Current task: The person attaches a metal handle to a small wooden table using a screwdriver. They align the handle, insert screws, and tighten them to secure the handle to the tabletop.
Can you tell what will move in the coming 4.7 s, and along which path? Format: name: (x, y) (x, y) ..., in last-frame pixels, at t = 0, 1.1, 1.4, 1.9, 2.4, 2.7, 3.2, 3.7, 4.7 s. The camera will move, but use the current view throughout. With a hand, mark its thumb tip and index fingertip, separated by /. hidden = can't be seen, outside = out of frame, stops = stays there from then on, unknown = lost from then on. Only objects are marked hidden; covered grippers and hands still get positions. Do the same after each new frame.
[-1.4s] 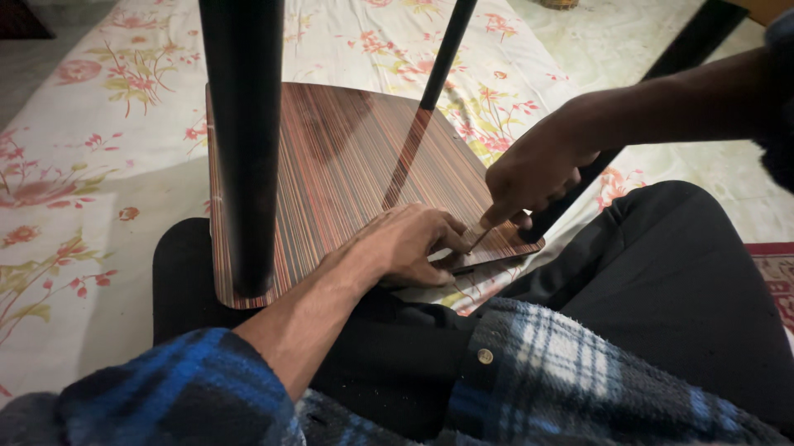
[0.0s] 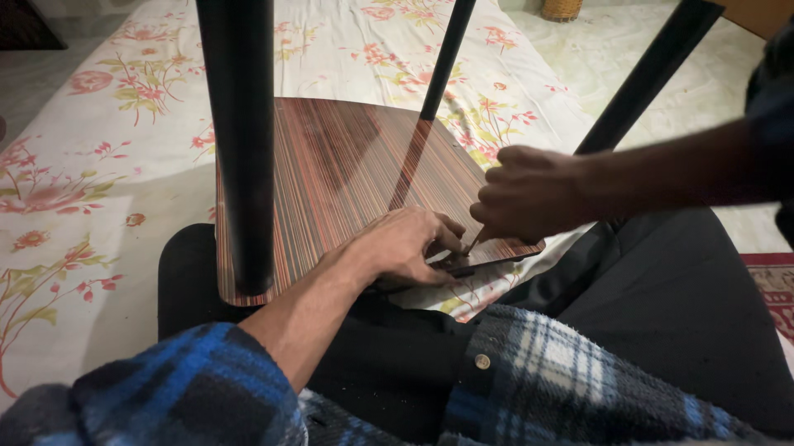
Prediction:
small wooden table with black legs and handles: (362, 196) (362, 196) (362, 196) (388, 198) (401, 109) (400, 46) outside (412, 1) outside
screwdriver with clear handle: (480, 235) (528, 195) (553, 194) (587, 193) (632, 22) outside outside outside outside
left hand: (440, 283)/(463, 251) (447, 283)/(460, 243) (494, 273)/(509, 237) (292, 277)/(261, 247) outside (174, 62)/(220, 50) outside outside/(244, 14) (386, 21)/outside
right hand: (507, 237)/(512, 205) (507, 204)/(488, 193) (571, 226)/(571, 208) (557, 223)/(542, 213) outside outside/(619, 20) outside outside/(580, 9) (457, 7)/outside

